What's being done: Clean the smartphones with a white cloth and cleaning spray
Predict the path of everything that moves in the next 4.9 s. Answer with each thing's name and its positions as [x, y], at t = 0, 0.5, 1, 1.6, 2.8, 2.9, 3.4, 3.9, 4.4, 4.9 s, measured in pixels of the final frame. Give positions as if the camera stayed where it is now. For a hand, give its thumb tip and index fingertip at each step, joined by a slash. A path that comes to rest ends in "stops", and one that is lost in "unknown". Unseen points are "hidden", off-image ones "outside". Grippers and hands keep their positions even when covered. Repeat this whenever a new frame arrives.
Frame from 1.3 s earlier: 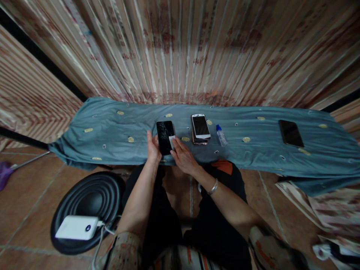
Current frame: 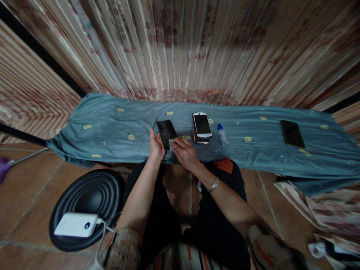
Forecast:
smartphone with blue-purple gradient back: [168, 135] [170, 135] [172, 133] [172, 133] [179, 141] [179, 142] [180, 141] [177, 139] [173, 137] [170, 135]
small white cloth: [172, 144] [167, 146] [168, 142] [168, 133] [174, 124] [175, 124] [176, 124] [178, 125] [178, 126] [175, 131]
left hand: [151, 126]/[167, 129] [153, 127]/[169, 131] [156, 128]/[171, 132] [159, 128]/[173, 128] [170, 131]/[176, 132] [171, 131]/[177, 132] [173, 131]/[177, 134] [165, 130]/[172, 132] [162, 128]/[171, 130] [159, 128]/[168, 129]
right hand: [173, 149]/[168, 143] [168, 150]/[164, 145] [169, 144]/[165, 137] [169, 136]/[166, 129] [173, 130]/[173, 121] [173, 129]/[173, 121] [175, 128]/[176, 120] [177, 128]/[178, 120] [178, 129]/[178, 122] [176, 134]/[173, 127]

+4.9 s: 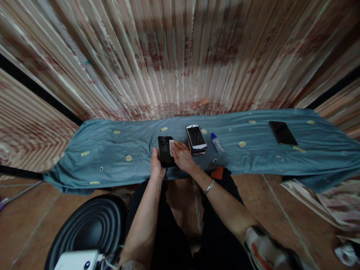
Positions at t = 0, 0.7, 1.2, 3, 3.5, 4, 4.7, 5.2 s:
smartphone with blue-purple gradient back: [167, 151] [170, 152] [172, 153] [174, 155] [177, 157] [178, 157] [177, 155] [177, 153]
left hand: [155, 146]/[165, 145] [159, 146]/[166, 147] [163, 146]/[167, 148] [165, 146]/[170, 150] [169, 147]/[174, 151] [171, 148]/[175, 153] [166, 146]/[172, 149] unknown

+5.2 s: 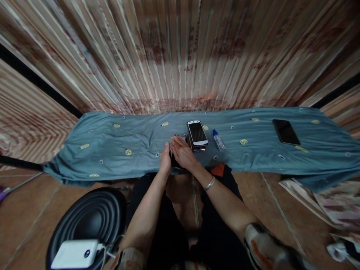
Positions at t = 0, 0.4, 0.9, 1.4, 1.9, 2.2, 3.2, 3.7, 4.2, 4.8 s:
smartphone with blue-purple gradient back: [177, 149] [176, 148] [173, 145] [168, 144] [165, 145] [162, 143] [170, 146] [173, 148] [175, 150] [177, 154]
small white cloth: [172, 143] [167, 148] [165, 149] [163, 152] [165, 154] [171, 151] [179, 147] [180, 144] [182, 141] [180, 140]
right hand: [172, 146]/[169, 140] [168, 153]/[165, 145] [167, 157]/[162, 148] [165, 158]/[160, 151] [166, 160]/[162, 151] [171, 155]/[168, 147] [178, 147]/[173, 139] [181, 144]/[176, 137] [184, 139]/[180, 133] [181, 140]/[176, 134]

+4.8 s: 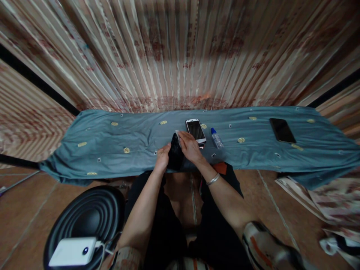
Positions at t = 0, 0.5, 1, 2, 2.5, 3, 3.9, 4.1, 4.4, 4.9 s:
smartphone with blue-purple gradient back: [175, 151] [175, 151] [174, 147] [169, 144] [170, 147] [169, 147] [176, 150] stops
small white cloth: [179, 138] [179, 138] [180, 139] [175, 146] [173, 142] [169, 142] [174, 134] [173, 132] [171, 137] [170, 137]
left hand: [173, 143]/[175, 148] [171, 141]/[173, 147] [167, 140]/[170, 143] [170, 141]/[166, 138] [170, 139]/[172, 141] [163, 137]/[170, 141] [169, 143]/[177, 139] [169, 144]/[177, 141] [168, 144]/[176, 141] [167, 144]/[174, 140]
right hand: [180, 138]/[174, 133] [181, 138]/[176, 131] [179, 138]/[179, 131] [174, 144]/[173, 138] [172, 148]/[167, 141] [170, 150]/[165, 140] [178, 139]/[171, 131] [178, 140]/[170, 131] [175, 143]/[168, 135] [175, 146]/[167, 137]

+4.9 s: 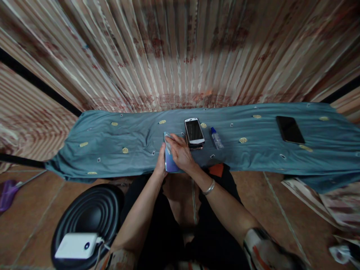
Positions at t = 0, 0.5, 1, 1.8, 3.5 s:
smartphone with blue-purple gradient back: [172, 152] [172, 153] [166, 154] [164, 153] [169, 152]
left hand: [164, 144]/[171, 141] [166, 145]/[173, 142] [159, 147]/[166, 141] [155, 146]/[164, 141] [162, 143]/[168, 139]

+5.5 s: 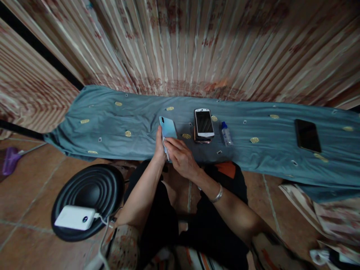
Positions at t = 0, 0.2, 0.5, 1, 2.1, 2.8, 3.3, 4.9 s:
smartphone with blue-purple gradient back: [170, 136] [169, 135] [168, 134] [164, 133] [169, 137] [176, 142] [176, 143] [166, 137]
small white cloth: [165, 143] [164, 144] [166, 144] [173, 142] hidden hidden hidden hidden
left hand: [160, 128]/[168, 132] [159, 127]/[169, 130] [157, 127]/[171, 125] [153, 126]/[167, 126] [161, 125]/[172, 128] [169, 131]/[178, 132] [169, 131]/[178, 131] [158, 126]/[170, 131]
right hand: [169, 151]/[160, 142] [169, 151]/[160, 145] [170, 150]/[162, 146] [177, 148]/[169, 144] [177, 140]/[172, 141] [182, 130]/[178, 130] [181, 129]/[175, 124] [170, 148]/[162, 142]

